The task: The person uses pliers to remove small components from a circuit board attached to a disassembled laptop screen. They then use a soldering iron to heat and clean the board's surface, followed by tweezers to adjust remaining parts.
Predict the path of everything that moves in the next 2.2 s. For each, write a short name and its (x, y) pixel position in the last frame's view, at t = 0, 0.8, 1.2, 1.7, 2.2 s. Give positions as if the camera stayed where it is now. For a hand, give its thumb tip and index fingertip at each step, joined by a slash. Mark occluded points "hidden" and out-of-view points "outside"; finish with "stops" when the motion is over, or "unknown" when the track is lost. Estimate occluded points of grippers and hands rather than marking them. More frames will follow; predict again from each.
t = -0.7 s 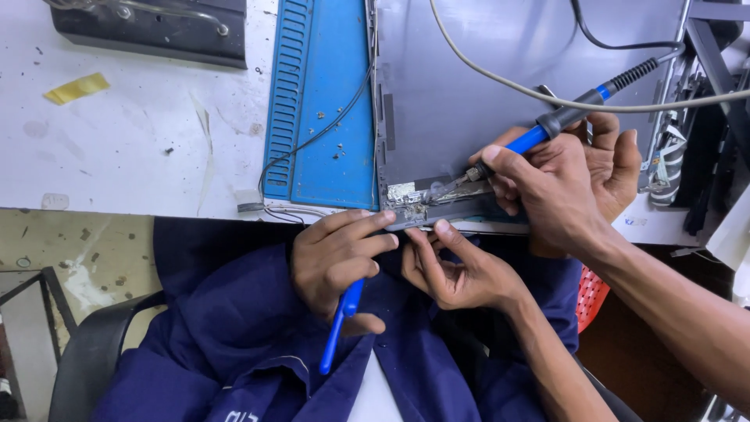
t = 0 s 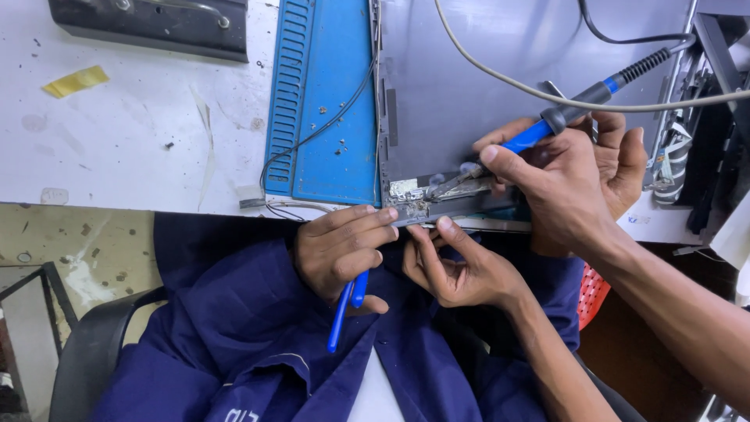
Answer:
right hand: (482, 147)/(477, 157) (483, 141)/(493, 182) (481, 146)/(484, 158) (480, 135)/(480, 154) (478, 144)/(481, 151)

